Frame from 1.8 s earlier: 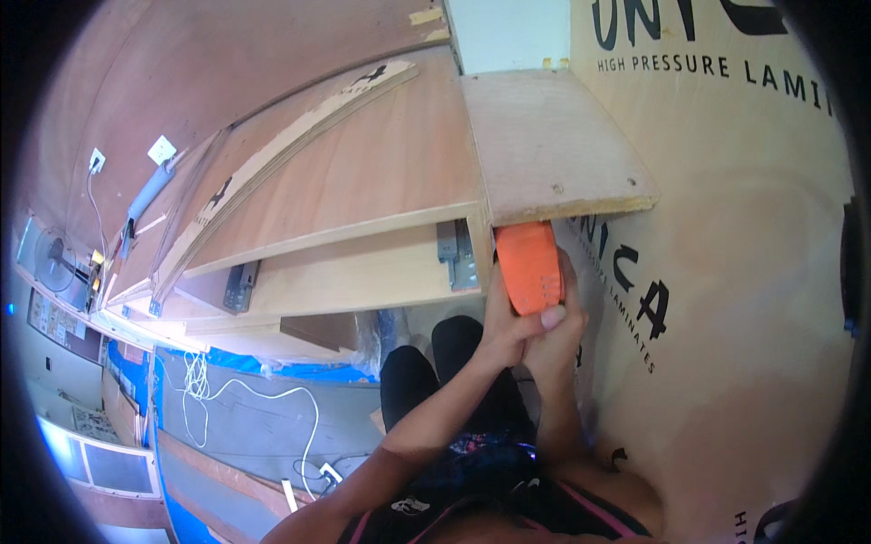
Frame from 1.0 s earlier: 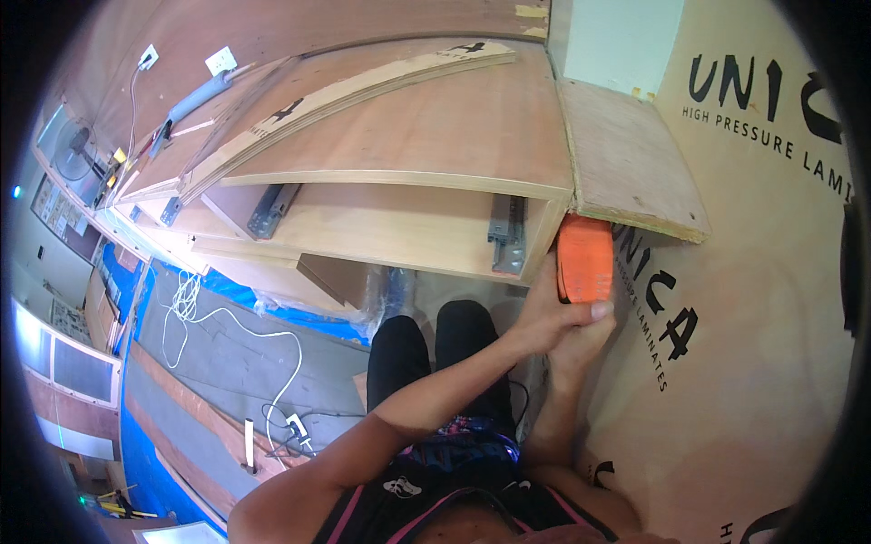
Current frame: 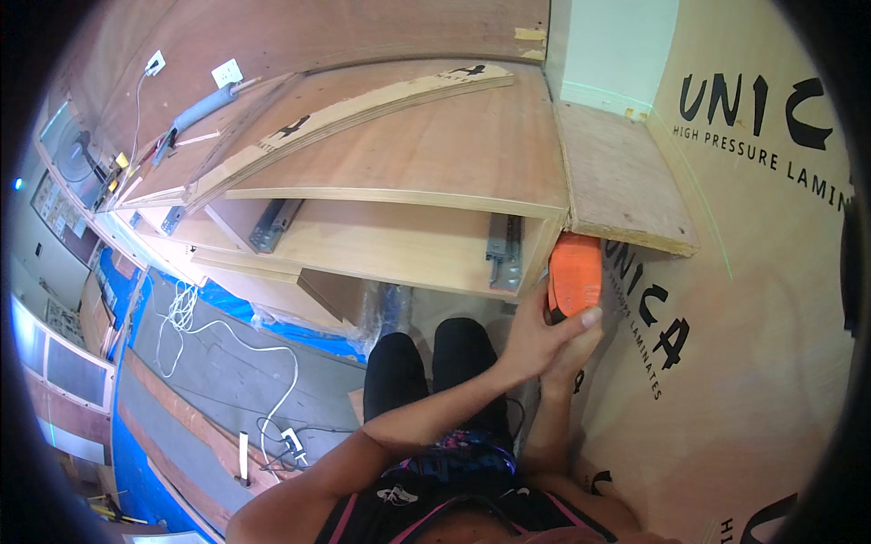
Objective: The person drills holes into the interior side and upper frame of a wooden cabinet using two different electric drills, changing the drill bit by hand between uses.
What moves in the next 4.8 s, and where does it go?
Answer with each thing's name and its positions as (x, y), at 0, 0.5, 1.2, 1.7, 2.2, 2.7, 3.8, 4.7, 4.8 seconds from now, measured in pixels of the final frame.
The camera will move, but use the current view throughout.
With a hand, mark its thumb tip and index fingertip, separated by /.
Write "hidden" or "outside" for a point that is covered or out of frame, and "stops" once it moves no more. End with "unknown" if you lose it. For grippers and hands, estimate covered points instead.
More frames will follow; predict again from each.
orange electric drill: (574, 272) (577, 275) (577, 272) (578, 267) (593, 274) (505, 405) (319, 407) (318, 395) (318, 395)
grey electric drill: hidden hidden hidden hidden hidden hidden (458, 425) (545, 409) (549, 409)
left hand: (600, 319)/(582, 278) (587, 327)/(575, 281) (593, 316)/(575, 274) (592, 310)/(579, 272) (602, 333)/(590, 286) (514, 431)/(521, 415) (320, 390)/(329, 391) (264, 373)/(259, 369) (260, 372)/(257, 370)
right hand: (565, 294)/(580, 275) (574, 297)/(591, 270) (573, 289)/(590, 265) (571, 286)/(588, 259) (585, 310)/(603, 291) (501, 426)/(533, 413) (466, 428)/(467, 430) (511, 414)/(513, 417) (521, 417)/(522, 421)

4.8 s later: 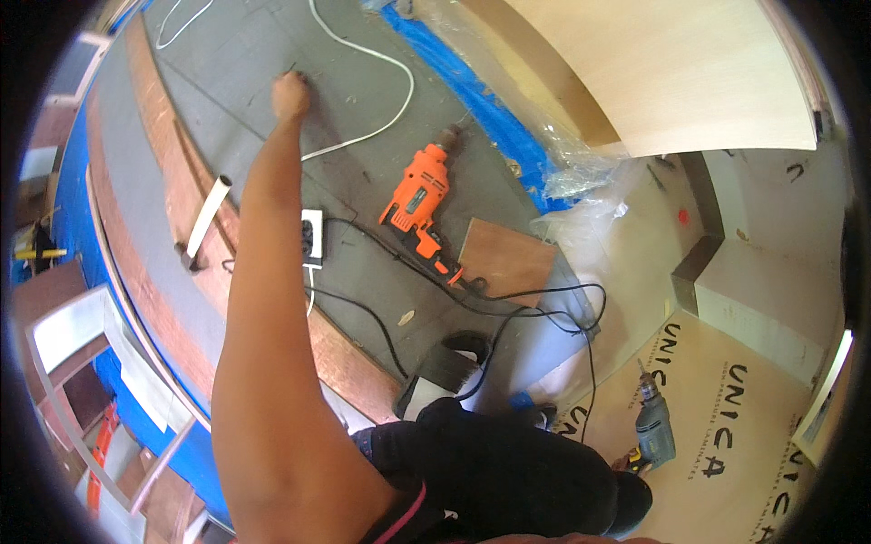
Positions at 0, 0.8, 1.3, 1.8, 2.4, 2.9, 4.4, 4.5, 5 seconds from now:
grey electric drill: (653, 428) (664, 418) (684, 507) (679, 496) (692, 479) (764, 462) hidden hidden hidden
small metal screw: hidden (316, 72) (569, 206) (780, 462) (786, 456) hidden hidden hidden hidden
left hand: (307, 76)/(303, 71) (327, 72)/(328, 69) (652, 284)/(652, 274) (793, 457)/(783, 457) (799, 453)/(790, 453) unknown
right hand: (624, 407)/(614, 404) (664, 448)/(652, 443) (646, 516)/(663, 497) (648, 509)/(663, 494) (662, 490)/(681, 488) (730, 474)/(747, 475) unknown

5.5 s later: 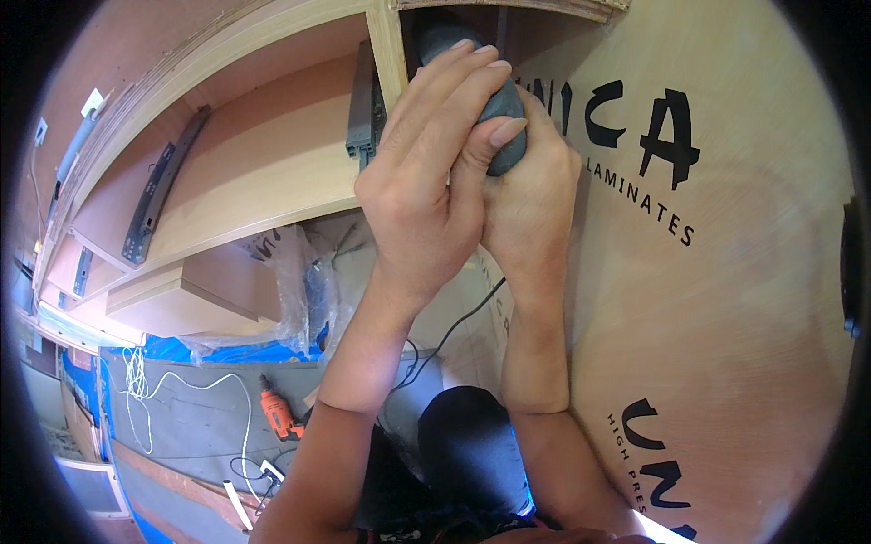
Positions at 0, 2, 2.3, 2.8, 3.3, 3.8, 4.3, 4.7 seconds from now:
grey electric drill: (483, 92) (488, 95) (475, 95) (504, 92) (463, 87) (505, 101) (493, 106) (489, 109)
left hand: (509, 116)/(500, 74) (507, 108)/(502, 69) (480, 107)/(479, 67) (520, 99)/(525, 62) (477, 251)/(462, 156) (385, 389)/(390, 365) (414, 354)/(409, 305) (531, 205)/(455, 101)
right hand: (454, 129)/(495, 96) (460, 118)/(498, 91) (452, 120)/(493, 92) (472, 113)/(508, 95) (468, 135)/(494, 104) (491, 164)/(504, 124) (484, 167)/(499, 119) (481, 166)/(499, 118)

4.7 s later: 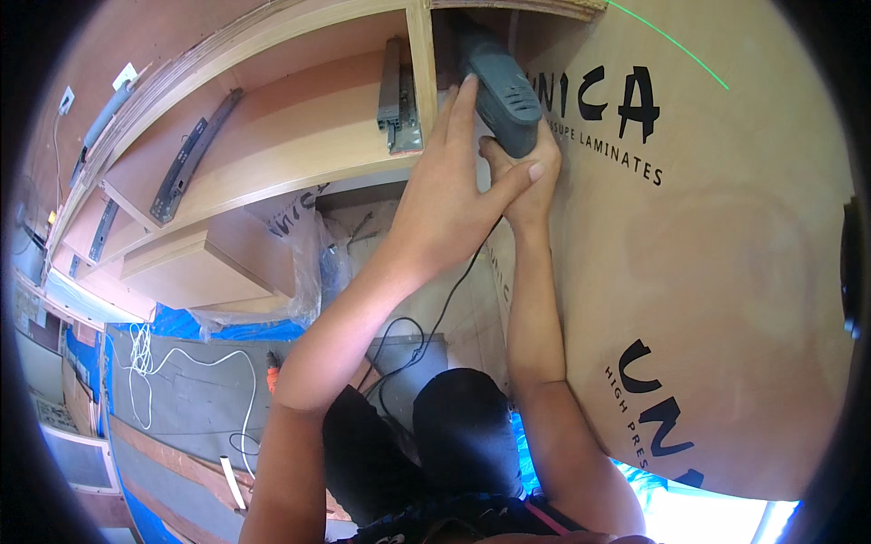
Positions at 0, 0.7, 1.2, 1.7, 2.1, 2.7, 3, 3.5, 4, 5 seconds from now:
grey electric drill: (501, 92) (491, 84) (489, 82) (471, 58) (481, 68) (483, 71) (483, 72) (483, 75) (486, 76) (500, 131)
left hand: (533, 166)/(473, 82) (521, 136)/(492, 67) (520, 126)/(486, 59) (490, 100)/(440, 53) (496, 116)/(462, 62) (495, 125)/(466, 70) (495, 125)/(465, 70) (497, 129)/(468, 73) (499, 133)/(472, 75) (492, 220)/(487, 156)
right hand: (493, 143)/(510, 103) (492, 126)/(506, 92) (489, 116)/(505, 85) (477, 98)/(507, 71) (481, 111)/(508, 78) (482, 117)/(511, 80) (482, 117)/(512, 78) (480, 123)/(511, 81) (477, 126)/(508, 87) (504, 185)/(530, 141)

